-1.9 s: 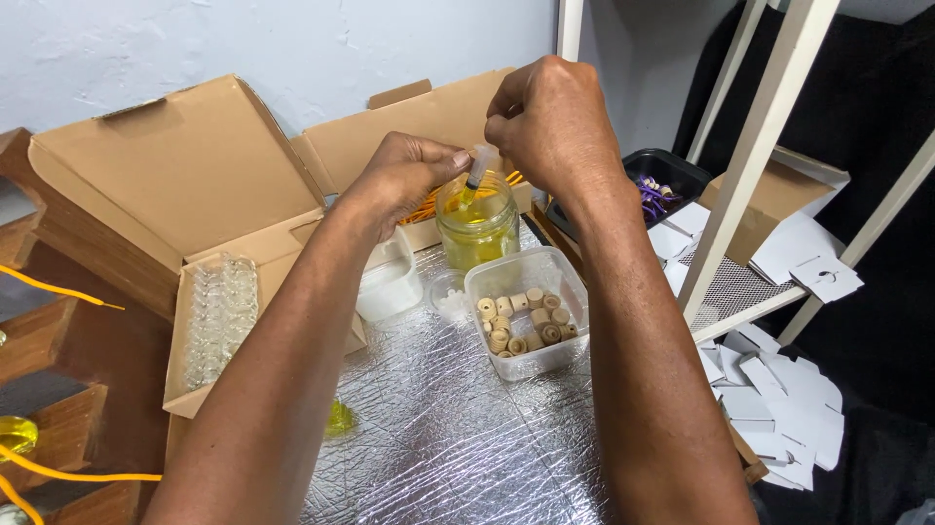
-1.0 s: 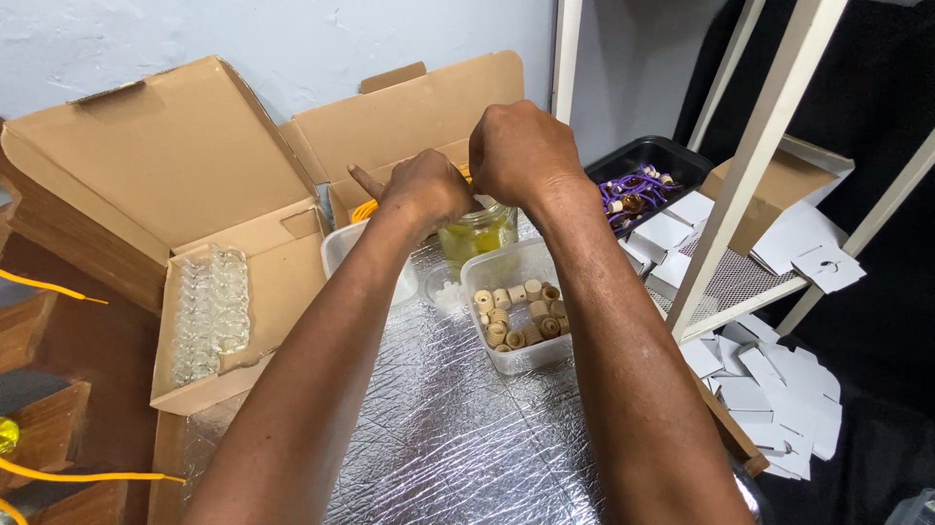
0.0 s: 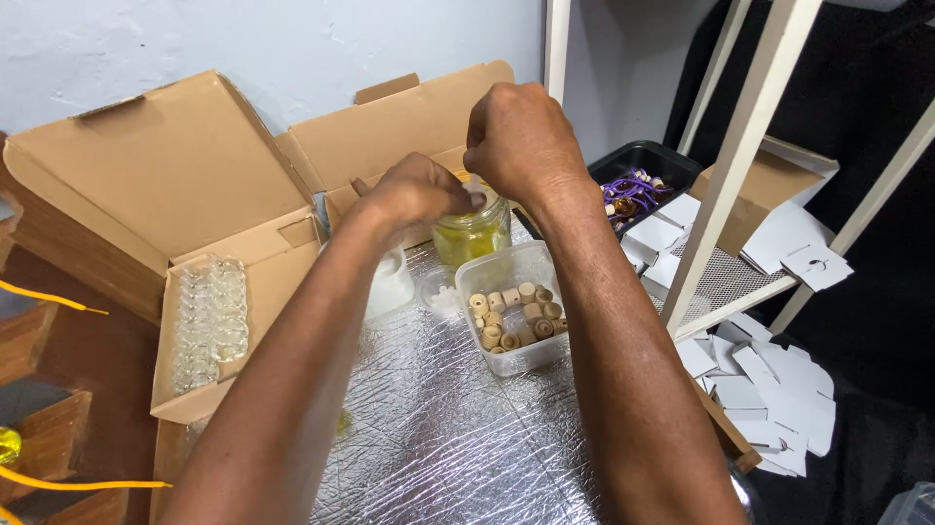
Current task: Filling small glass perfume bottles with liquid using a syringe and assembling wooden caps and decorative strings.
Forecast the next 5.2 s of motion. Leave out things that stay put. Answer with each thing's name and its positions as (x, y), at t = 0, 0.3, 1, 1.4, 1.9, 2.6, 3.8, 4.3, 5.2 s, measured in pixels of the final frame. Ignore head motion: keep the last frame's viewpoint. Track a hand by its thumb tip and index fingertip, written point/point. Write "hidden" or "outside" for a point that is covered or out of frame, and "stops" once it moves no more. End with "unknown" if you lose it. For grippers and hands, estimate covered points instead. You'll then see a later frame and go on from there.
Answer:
clear plastic syringe: (475, 187) (474, 168) (479, 155) (473, 141) (466, 145) (461, 150) (476, 146) (462, 139) (294, 371)
left hand: (486, 204)/(464, 217) (461, 153)/(478, 172) (467, 161)/(483, 172) (481, 188)/(478, 168) (476, 172)/(472, 175) (482, 170)/(481, 192) (286, 273)/(284, 255) (318, 432)/(302, 394) (318, 451)/(319, 427)
right hand: (496, 158)/(477, 156) (500, 122)/(486, 123) (479, 96)/(491, 116) (473, 64)/(482, 89) (470, 90)/(470, 89) (459, 138)/(453, 102) (479, 141)/(466, 103) (461, 121)/(455, 71) (297, 367)/(294, 299)

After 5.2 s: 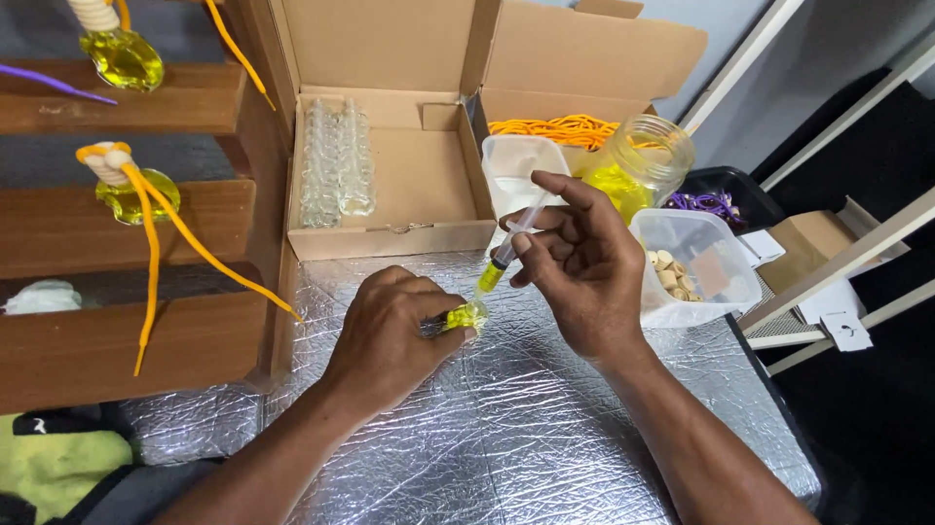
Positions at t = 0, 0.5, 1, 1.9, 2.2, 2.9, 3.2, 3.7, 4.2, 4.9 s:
clear plastic syringe: (510, 244) (497, 255) (492, 261) stops
right hand: (518, 240)/(541, 172) (503, 254)/(517, 190) (496, 260)/(511, 200) (483, 270)/(504, 208) stops

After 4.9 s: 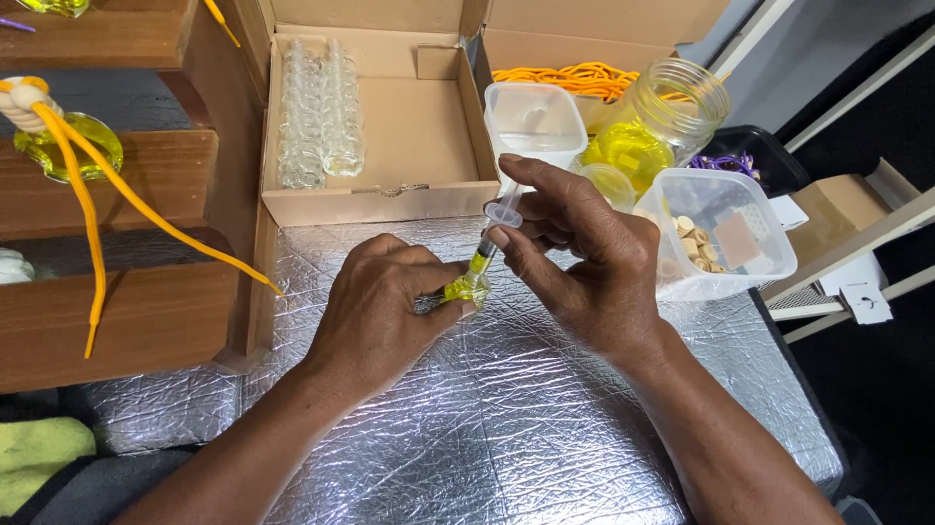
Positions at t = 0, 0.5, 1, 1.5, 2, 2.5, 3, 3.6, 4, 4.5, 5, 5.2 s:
clear plastic syringe: (495, 229) (495, 230) (497, 225) (511, 214) (523, 210) stops
right hand: (490, 235)/(515, 168) (490, 236)/(515, 167) (492, 231)/(516, 163) (511, 217)/(538, 142) (523, 212)/(553, 138) (523, 208)/(552, 136) (525, 208)/(548, 140) (525, 209)/(548, 141) (524, 209)/(546, 144) stops

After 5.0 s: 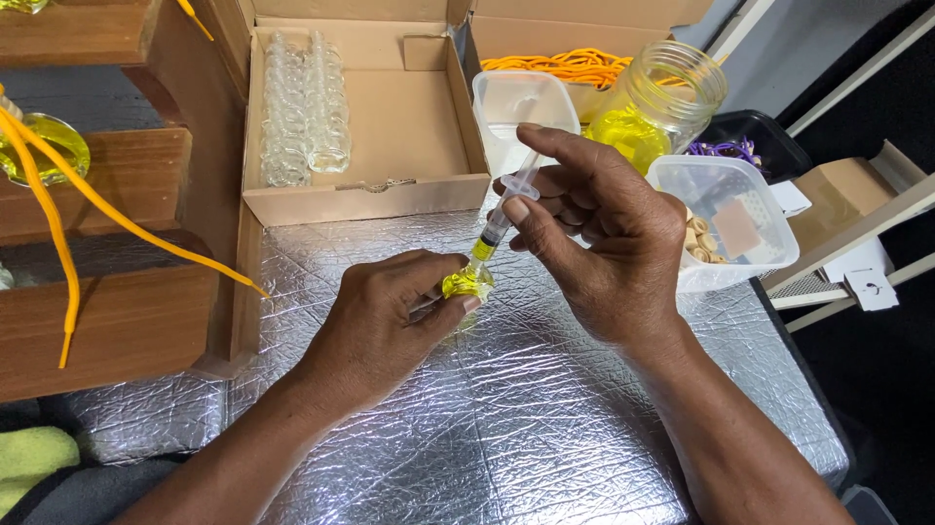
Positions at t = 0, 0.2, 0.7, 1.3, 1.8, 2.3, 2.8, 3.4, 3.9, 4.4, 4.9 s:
clear plastic syringe: (505, 206) (506, 207) (506, 206) (506, 207) (504, 209) (504, 210) (504, 211) (503, 213) (503, 213) (501, 215) (564, 163)
left hand: (473, 301)/(476, 270) (473, 301)/(475, 276) (474, 301)/(474, 272) (473, 302)/(477, 266) (472, 298)/(474, 273) (472, 301)/(475, 270) (472, 299)/(474, 274) (473, 300)/(476, 272) (472, 298)/(478, 270) (470, 299)/(475, 270) (467, 294)/(463, 246)
right hand: (510, 204)/(529, 136) (508, 205)/(527, 139) (509, 203)/(526, 139) (508, 205)/(525, 142) (508, 205)/(522, 143) (508, 204)/(520, 150) (509, 205)/(522, 149) (510, 205)/(516, 156) (510, 202)/(519, 155) (508, 205)/(517, 161) (586, 163)/(611, 104)

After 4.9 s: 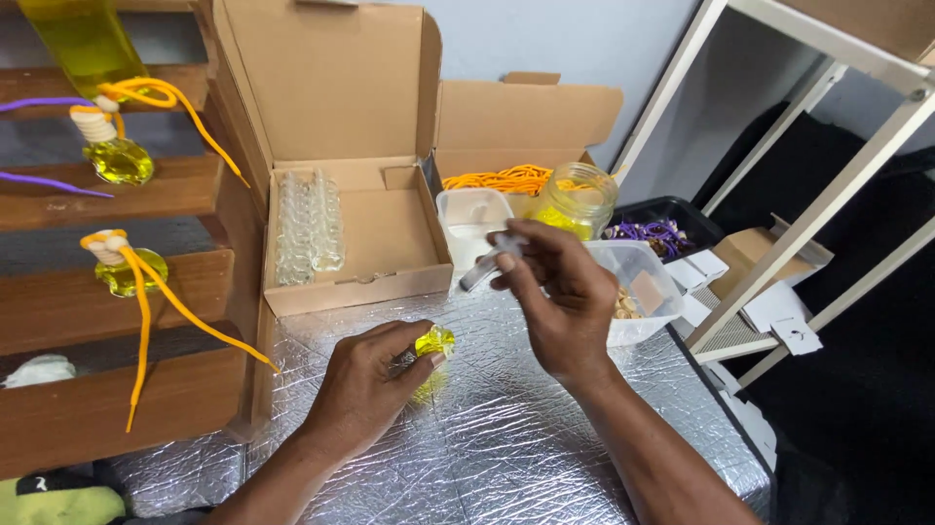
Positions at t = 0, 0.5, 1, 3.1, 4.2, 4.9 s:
clear plastic syringe: (488, 261) (520, 213) (489, 197) hidden hidden hidden
small glass perfume bottle: (434, 343) (429, 344) (427, 340) (437, 328) (425, 331) (414, 326)
green and grey cloth with black trim: (73, 500) (73, 500) (73, 500) (80, 523) (273, 487) outside
left hand: (438, 358)/(434, 322) (443, 359)/(436, 330) (438, 355)/(432, 321) outside/(39, 509) (253, 493)/(236, 424) (415, 335)/(415, 299)
right hand: (501, 260)/(512, 225) (533, 201)/(545, 171) (482, 189)/(476, 166) (454, 343)/(437, 319) (431, 347)/(424, 322) (450, 330)/(437, 289)

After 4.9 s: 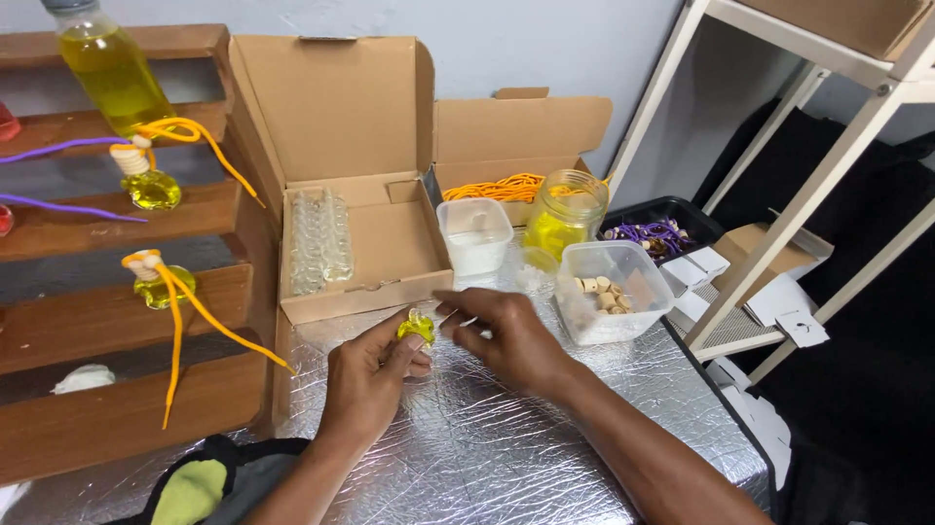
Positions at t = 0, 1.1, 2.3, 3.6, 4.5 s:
small glass perfume bottle: (416, 330) (415, 333) (410, 342) (409, 352) (408, 323)
small translucent plastic stopper: hidden hidden (416, 330) (417, 341) (411, 305)
left hand: (417, 338)/(417, 305) (412, 347)/(421, 331) (411, 352)/(416, 332) (405, 356)/(412, 335) (405, 338)/(385, 294)
right hand: (449, 332)/(436, 294) (530, 261)/(529, 255) (416, 322)/(411, 324) (419, 329)/(419, 340) (412, 334)/(413, 318)

